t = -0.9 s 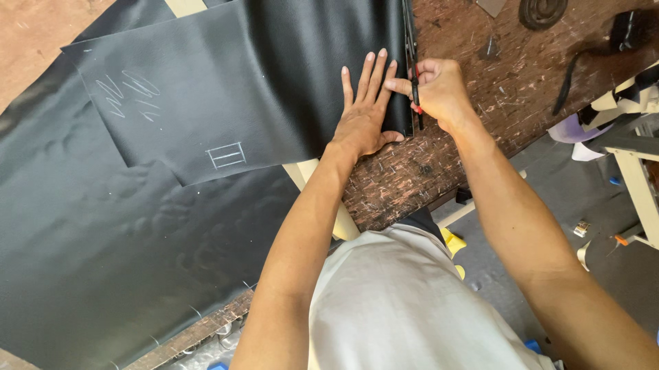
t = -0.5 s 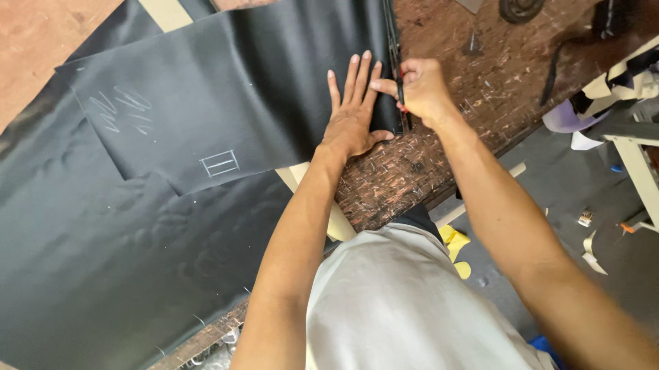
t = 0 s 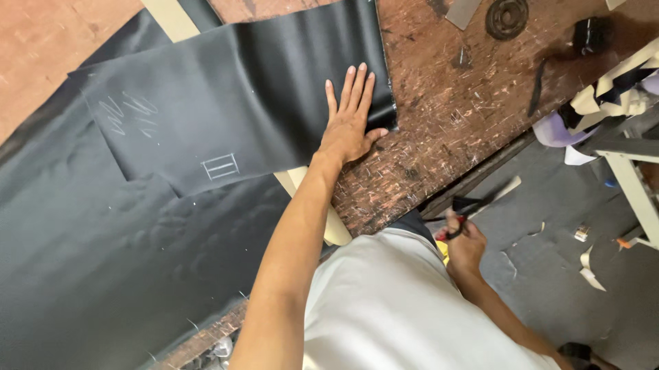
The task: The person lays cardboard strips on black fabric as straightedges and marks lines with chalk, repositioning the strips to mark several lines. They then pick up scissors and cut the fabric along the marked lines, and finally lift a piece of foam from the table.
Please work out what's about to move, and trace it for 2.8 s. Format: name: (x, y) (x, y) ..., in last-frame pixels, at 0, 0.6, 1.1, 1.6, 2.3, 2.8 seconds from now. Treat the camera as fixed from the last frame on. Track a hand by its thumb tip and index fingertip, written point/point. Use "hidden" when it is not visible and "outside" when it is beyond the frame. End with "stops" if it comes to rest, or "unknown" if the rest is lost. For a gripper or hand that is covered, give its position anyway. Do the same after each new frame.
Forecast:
red and black handled scissors: (456, 223) (468, 92) (478, 95) (484, 99) stops
black fabric piece with cream backing: (242, 101) (231, 104) (365, 9) (347, 41) (347, 36) (350, 30)
long cardboard strip: (293, 181) (293, 181) (293, 181) (254, 129) (258, 106) (282, 95)
left hand: (385, 135)/(369, 75) (303, 94)/(292, 77) outside (334, 222)/(315, 219) (357, 201)/(322, 201) (399, 165)/(347, 171)
right hand: (448, 208)/(448, 215) (449, 123)/(477, 83) (477, 105)/(482, 77) (491, 83)/(485, 61) (409, 66)/(405, 46) (406, 54)/(407, 20)

